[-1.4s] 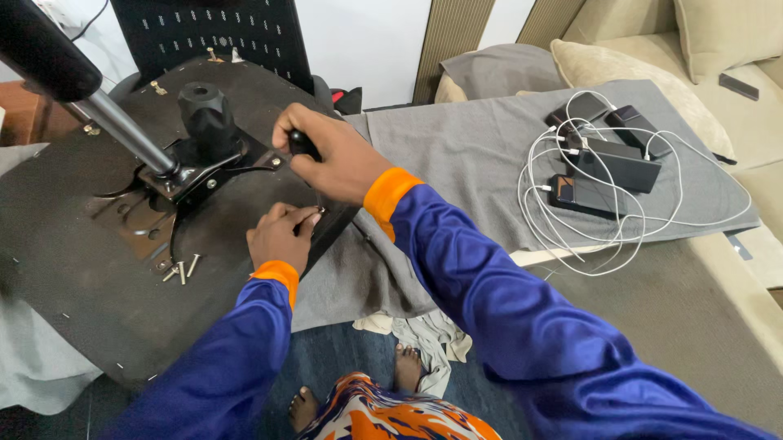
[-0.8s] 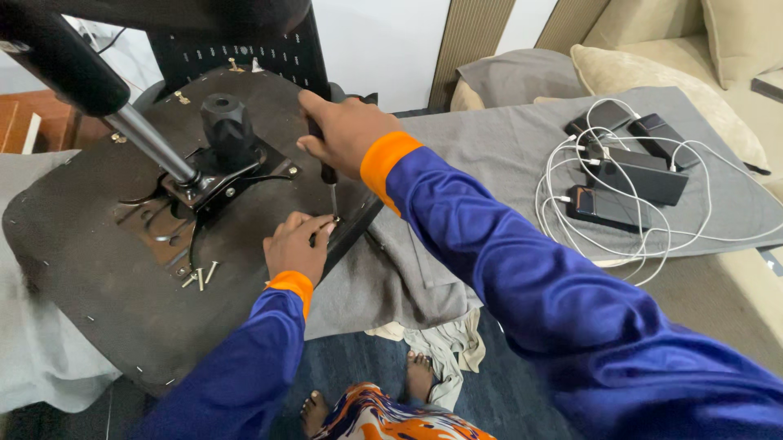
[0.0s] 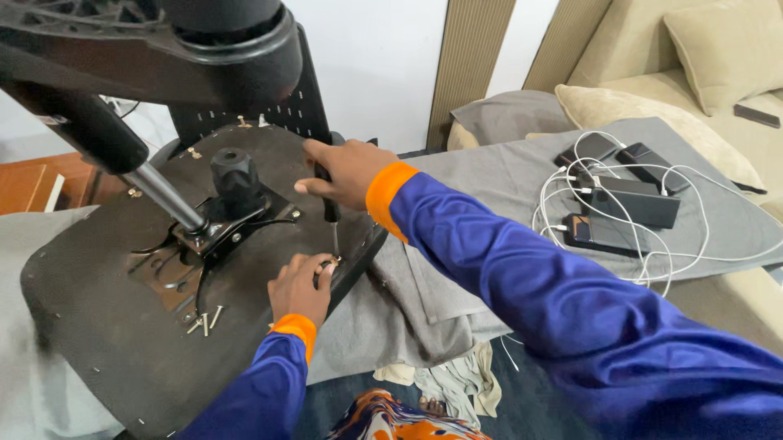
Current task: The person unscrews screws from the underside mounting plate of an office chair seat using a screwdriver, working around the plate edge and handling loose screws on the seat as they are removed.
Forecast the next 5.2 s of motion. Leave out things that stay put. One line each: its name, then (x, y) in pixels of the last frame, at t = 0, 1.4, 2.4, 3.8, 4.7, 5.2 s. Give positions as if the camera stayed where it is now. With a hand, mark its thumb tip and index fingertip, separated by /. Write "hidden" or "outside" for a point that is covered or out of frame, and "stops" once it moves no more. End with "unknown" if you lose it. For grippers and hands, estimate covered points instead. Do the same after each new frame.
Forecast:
black-handled screwdriver: (330, 205) (313, 230) (318, 211) (313, 221) (320, 226) (329, 233)
left hand: (330, 270)/(330, 260) (335, 281)/(335, 265) (335, 282)/(333, 267) (338, 282)/(326, 262) (338, 288)/(327, 263) (338, 290)/(327, 264)
right hand: (300, 188)/(317, 165) (292, 229)/(287, 204) (293, 208)/(294, 177) (308, 224)/(295, 188) (316, 219)/(307, 190) (305, 222)/(305, 202)

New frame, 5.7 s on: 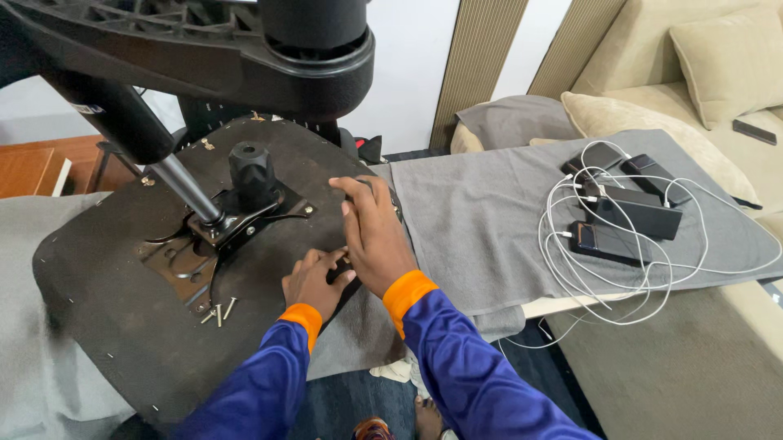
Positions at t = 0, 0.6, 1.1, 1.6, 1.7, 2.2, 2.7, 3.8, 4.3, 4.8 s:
black-handled screwdriver: (347, 214) (366, 255) (375, 277) (379, 279) (380, 279) (377, 282) (374, 279) (326, 289) (307, 254) (305, 263)
left hand: (353, 275)/(346, 252) (347, 256)/(341, 253) (345, 255)/(334, 250) (351, 255)/(338, 247) (349, 254)/(344, 251) (349, 253)/(332, 258) (344, 263)/(346, 249) (335, 236)/(347, 261) (310, 231)/(317, 259) (310, 231)/(320, 255)
right hand: (345, 206)/(335, 180) (364, 265)/(357, 230) (368, 291)/(367, 231) (374, 294)/(365, 235) (374, 294)/(365, 236) (370, 294)/(362, 234) (370, 290)/(368, 233) (352, 221)/(367, 210) (342, 260)/(333, 249) (341, 250)/(343, 240)

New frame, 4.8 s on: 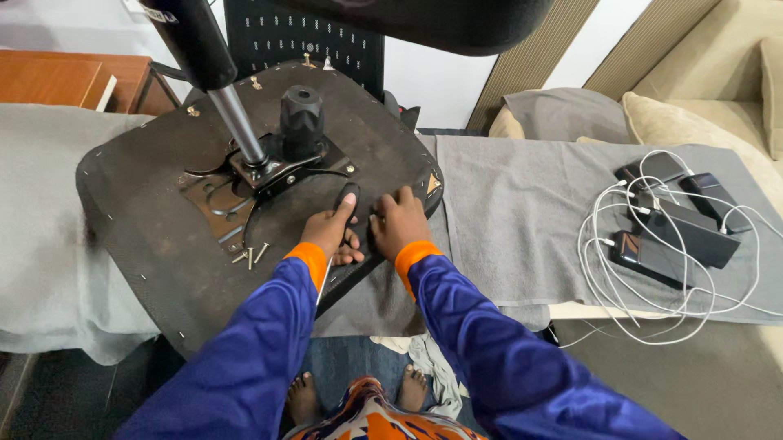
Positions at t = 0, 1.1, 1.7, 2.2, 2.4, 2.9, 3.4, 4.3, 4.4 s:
right hand: (378, 219)/(381, 210) (376, 218)/(379, 209) (374, 224)/(365, 211) (368, 234)/(363, 219) (366, 217)/(373, 208) (364, 236)/(355, 220) (376, 211)/(376, 207) (382, 224)/(379, 217) (378, 224)/(382, 213)

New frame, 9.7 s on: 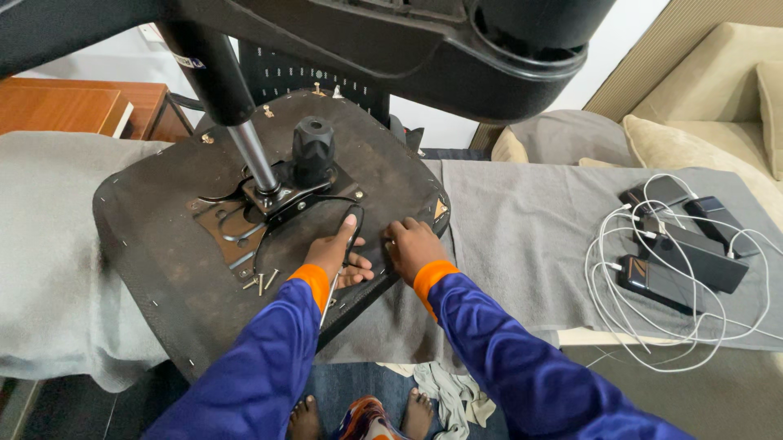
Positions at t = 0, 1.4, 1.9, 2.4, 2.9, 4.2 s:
black-handled screwdriver: (345, 254) (343, 253) (343, 253) (346, 253) (343, 260) (287, 279)
silver screw: (390, 243) hidden hidden hidden (400, 262) (408, 255)
left hand: (351, 217)/(361, 243) (350, 216)/(359, 243) (351, 216)/(361, 243) (357, 221)/(362, 245) (366, 241)/(361, 250) (301, 259)/(294, 264)
right hand: (389, 244)/(386, 232) (389, 246)/(383, 234) (390, 246)/(381, 241) (388, 248)/(395, 250) (400, 267)/(399, 259) (394, 248)/(394, 240)

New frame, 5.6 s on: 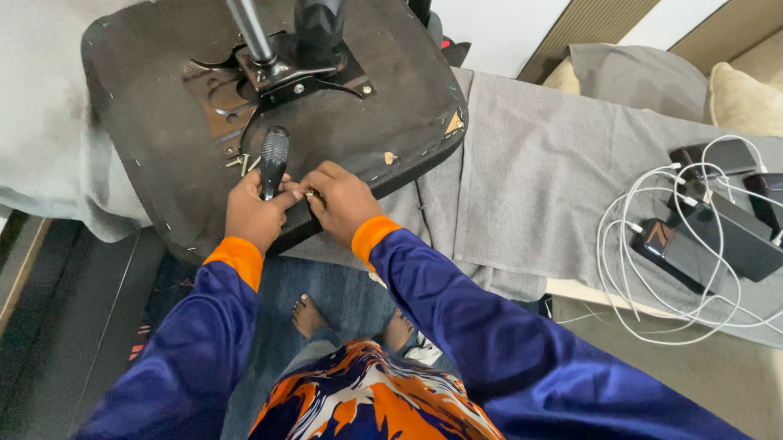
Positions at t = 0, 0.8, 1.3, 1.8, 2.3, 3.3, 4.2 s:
black-handled screwdriver: (272, 177) (264, 184) (263, 186) (291, 190) (435, 194) (483, 186) (491, 167)
silver screw: (308, 191) (280, 184) (255, 178) (228, 172) (228, 172) hidden hidden
left hand: (301, 192)/(288, 179) (292, 183)/(284, 176) (281, 178)/(282, 181) (310, 193)/(306, 184) (440, 206)/(438, 188) outside (321, 36)/(369, 52)
right hand: (308, 196)/(302, 192) (299, 192)/(294, 179) (319, 169)/(322, 165) (336, 194)/(345, 183) (438, 158)/(431, 158) (490, 151)/(478, 161) (479, 151)/(475, 147)

